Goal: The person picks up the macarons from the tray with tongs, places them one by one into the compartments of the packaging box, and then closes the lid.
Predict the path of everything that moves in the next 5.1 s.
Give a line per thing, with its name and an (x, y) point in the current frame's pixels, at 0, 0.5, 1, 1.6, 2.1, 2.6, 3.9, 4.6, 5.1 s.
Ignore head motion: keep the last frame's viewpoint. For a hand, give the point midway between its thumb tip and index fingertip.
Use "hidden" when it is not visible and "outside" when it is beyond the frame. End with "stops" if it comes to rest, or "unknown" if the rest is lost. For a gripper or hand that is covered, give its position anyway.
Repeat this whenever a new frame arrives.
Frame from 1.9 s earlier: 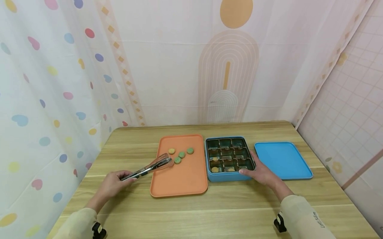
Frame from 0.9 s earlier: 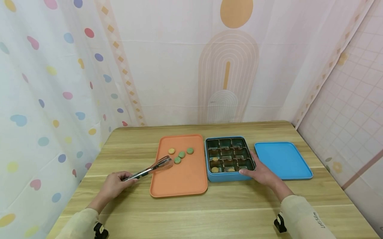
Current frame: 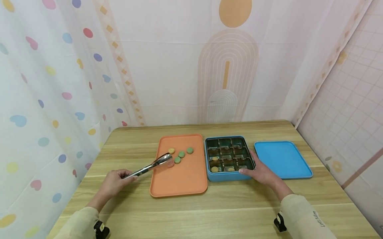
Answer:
metal tongs: (148, 167) (152, 163) (168, 154) (194, 148) (205, 149) (199, 147) (154, 156) (152, 165) (154, 167)
pink macaron: (170, 163) (174, 158) (190, 151) (216, 145) (224, 147) (226, 157) stops
left hand: (128, 177) (133, 172) (148, 164) (173, 156) (183, 156) (178, 155) (136, 165) (134, 173) (136, 173)

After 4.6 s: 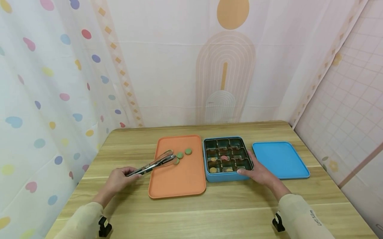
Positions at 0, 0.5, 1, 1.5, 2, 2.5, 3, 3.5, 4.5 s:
metal tongs: (151, 166) (152, 168) (153, 168) (153, 168) (154, 166) (156, 161) (172, 152) (192, 148) (215, 149)
green macaron: (176, 161) (176, 161) (176, 161) (176, 161) (177, 162) (179, 155) (193, 147) (213, 144) (238, 158)
left hand: (133, 174) (134, 174) (135, 176) (134, 176) (134, 175) (137, 170) (151, 162) (171, 157) (194, 157)

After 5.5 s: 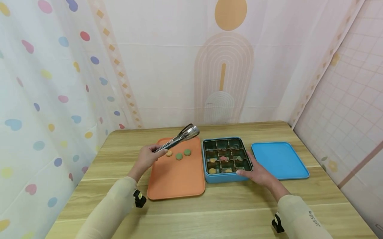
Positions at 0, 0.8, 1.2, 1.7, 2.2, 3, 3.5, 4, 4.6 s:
metal tongs: (177, 140) (146, 157) (147, 161) (148, 163) (149, 158) (180, 146) (191, 147) (189, 147) (174, 146)
yellow macaron: (169, 153) (169, 153) (169, 153) (169, 155) (168, 151) (199, 139) (210, 144) (211, 150) (211, 150)
left hand: (158, 150) (129, 166) (130, 169) (131, 171) (131, 168) (161, 155) (171, 156) (170, 155) (157, 155)

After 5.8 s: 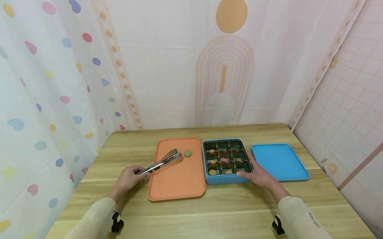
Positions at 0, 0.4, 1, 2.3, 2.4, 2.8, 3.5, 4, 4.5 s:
metal tongs: (159, 165) (159, 165) (159, 165) (195, 145) (199, 145) (201, 147) (193, 146) (178, 146) (168, 153)
green macaron: (179, 158) (179, 158) (179, 157) (215, 140) (217, 140) (220, 142) (223, 151) stops
left hand: (141, 172) (140, 173) (140, 173) (175, 155) (178, 155) (182, 156) (174, 155) (160, 157) (150, 162)

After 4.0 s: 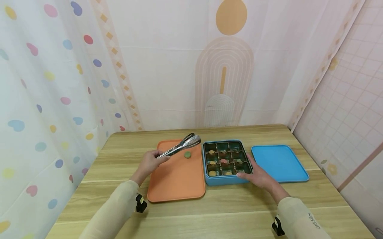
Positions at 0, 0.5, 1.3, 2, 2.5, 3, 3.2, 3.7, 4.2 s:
metal tongs: (178, 147) (168, 154) (169, 160) (169, 160) (168, 160) (172, 156) (172, 158) (172, 157) (178, 150)
green macaron: (188, 155) (188, 155) (188, 155) (189, 154) (190, 152) (190, 152) (191, 152) (189, 149) (196, 142)
left hand: (160, 157) (150, 163) (148, 170) (149, 169) (148, 169) (153, 165) (153, 166) (152, 166) (159, 160)

